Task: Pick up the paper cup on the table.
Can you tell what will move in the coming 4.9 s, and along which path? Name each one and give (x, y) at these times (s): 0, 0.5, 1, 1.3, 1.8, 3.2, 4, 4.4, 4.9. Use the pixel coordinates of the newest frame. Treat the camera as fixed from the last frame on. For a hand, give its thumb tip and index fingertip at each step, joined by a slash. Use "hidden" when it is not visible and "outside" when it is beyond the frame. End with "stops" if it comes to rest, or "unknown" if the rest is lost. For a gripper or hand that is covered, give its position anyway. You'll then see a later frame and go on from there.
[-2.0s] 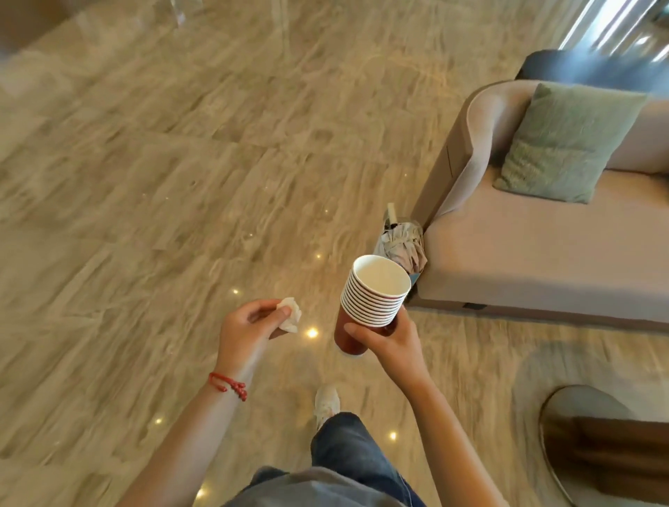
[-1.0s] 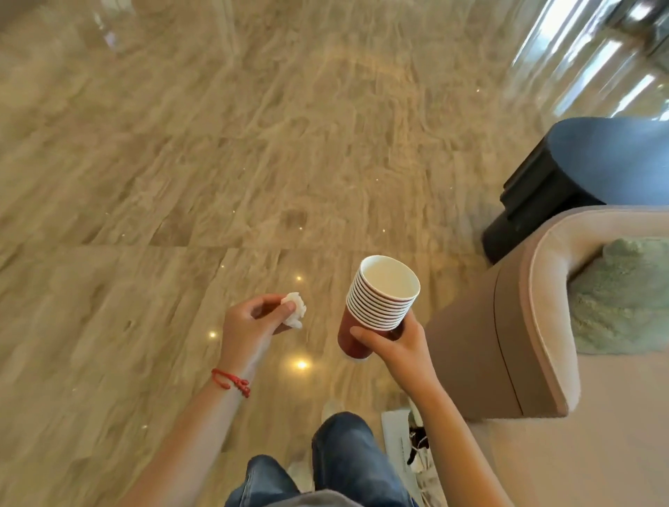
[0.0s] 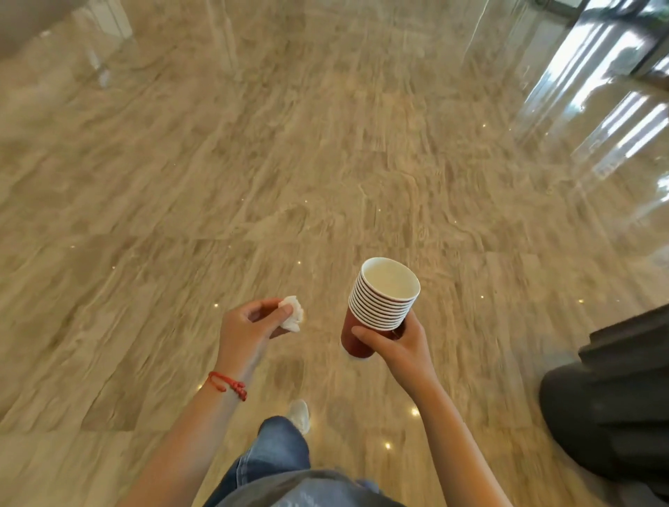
stack of red paper cups: (379, 305) (374, 153) (369, 67) (363, 32) (383, 8) outside outside outside outside
crumpled white paper: (292, 313) (316, 152) (326, 68) (327, 35) (356, 6) outside outside outside outside
left hand: (291, 307)/(290, 301) (315, 149)/(315, 144) (326, 66)/(326, 61) (326, 33)/(327, 30) (356, 5)/(356, 3) outside outside outside outside
right hand: (355, 333)/(371, 304) (355, 165)/(368, 155) (357, 76)/(365, 69) (352, 40)/(359, 36) (373, 12)/(380, 11) outside outside outside outside

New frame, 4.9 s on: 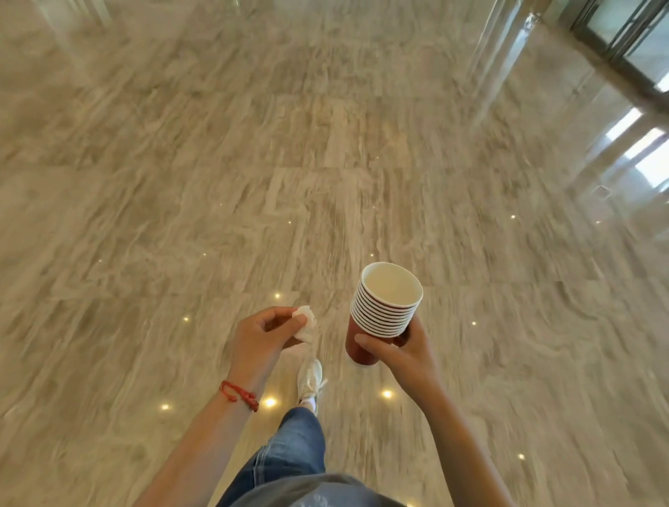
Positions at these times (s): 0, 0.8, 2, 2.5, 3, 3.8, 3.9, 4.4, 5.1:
stack of red paper cups: (383, 312) (396, 70) outside outside outside outside outside outside outside
crumpled white paper: (305, 323) (356, 62) outside outside outside outside outside outside outside
left hand: (303, 316)/(304, 311) (355, 62)/(356, 54) outside outside outside outside outside outside outside
right hand: (357, 340)/(377, 304) (382, 81)/(390, 73) outside outside outside outside outside outside outside

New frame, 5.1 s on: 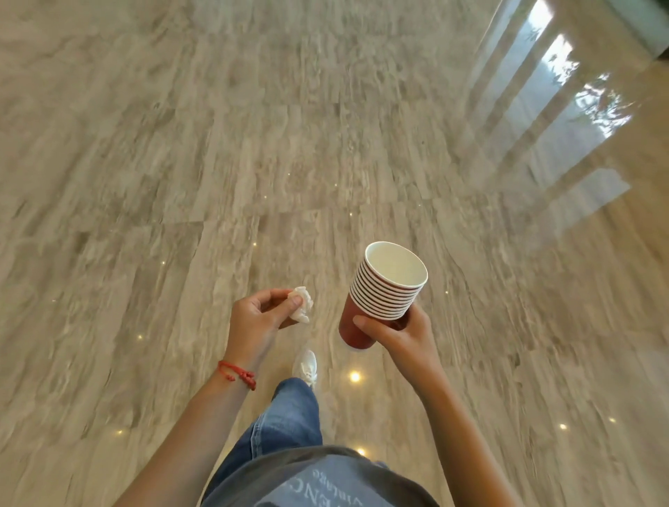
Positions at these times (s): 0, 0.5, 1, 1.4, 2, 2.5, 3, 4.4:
stack of red paper cups: (382, 294) (394, 109) outside outside outside outside outside outside
crumpled white paper: (301, 304) (336, 109) outside outside outside outside outside outside
left hand: (300, 297)/(300, 292) (335, 105)/(336, 102) outside outside outside outside outside outside
right hand: (357, 323)/(370, 296) (373, 127)/(385, 112) (387, 5)/(396, 1) outside outside outside outside outside

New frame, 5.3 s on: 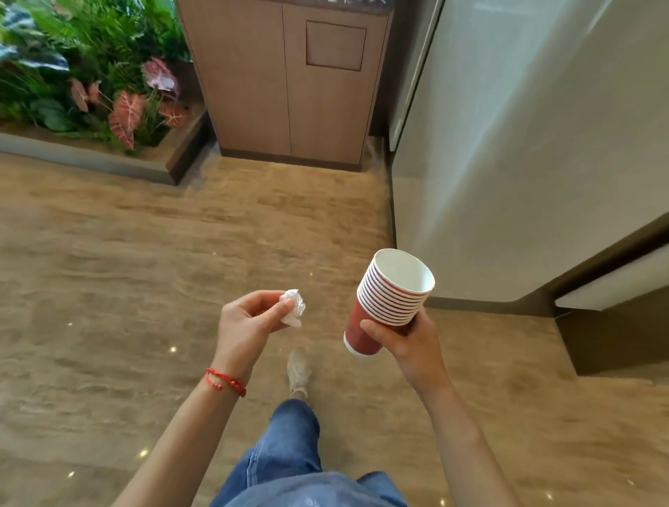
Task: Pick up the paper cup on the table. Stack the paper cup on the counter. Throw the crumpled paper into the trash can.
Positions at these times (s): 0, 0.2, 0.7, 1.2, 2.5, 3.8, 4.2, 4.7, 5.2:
stack of red paper cups: (388, 300) (375, 207) (363, 61) outside outside outside stops
crumpled white paper: (293, 307) (299, 209) (312, 71) (327, 8) outside outside outside outside outside
left hand: (294, 298)/(295, 296) (299, 204)/(300, 201) (313, 68)/(314, 65) (326, 5)/(327, 2) outside outside outside outside outside
right hand: (361, 328)/(380, 299) (352, 233)/(367, 215) (348, 85)/(360, 75) (360, 9)/(370, 12) outside outside outside outside (341, 3)/outside

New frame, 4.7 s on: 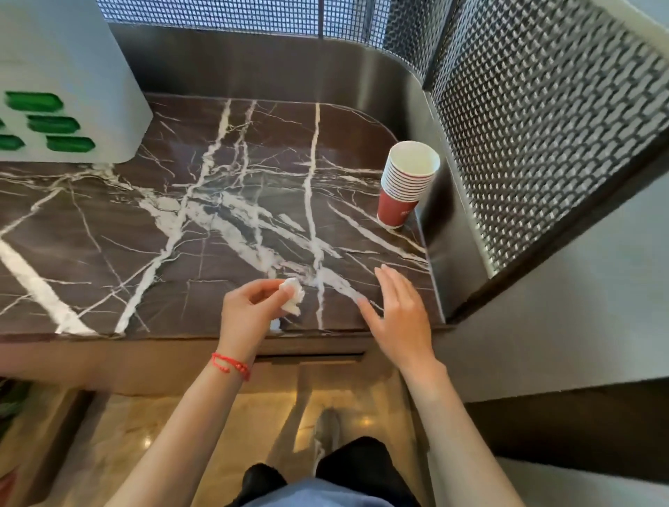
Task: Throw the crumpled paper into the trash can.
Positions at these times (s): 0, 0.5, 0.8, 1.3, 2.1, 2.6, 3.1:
crumpled white paper: (292, 296) (239, 417) (260, 426) (280, 389) (294, 360) (303, 342) hidden
brown wooden trash flap: (309, 358) (309, 358) (309, 358) (309, 358) (308, 332) (308, 331) (302, 351)
left hand: (292, 283)/(292, 282) (240, 405)/(244, 404) (259, 418)/(261, 416) (277, 383)/(275, 381) (292, 354)/(292, 354) (292, 332)/(290, 328) (290, 389)/(286, 371)
right hand: (360, 300)/(378, 272) (314, 420)/(338, 379) (312, 418)/(332, 379) (321, 387)/(334, 358) (317, 365)/(332, 337) (315, 360)/(329, 329) (315, 391)/(328, 358)

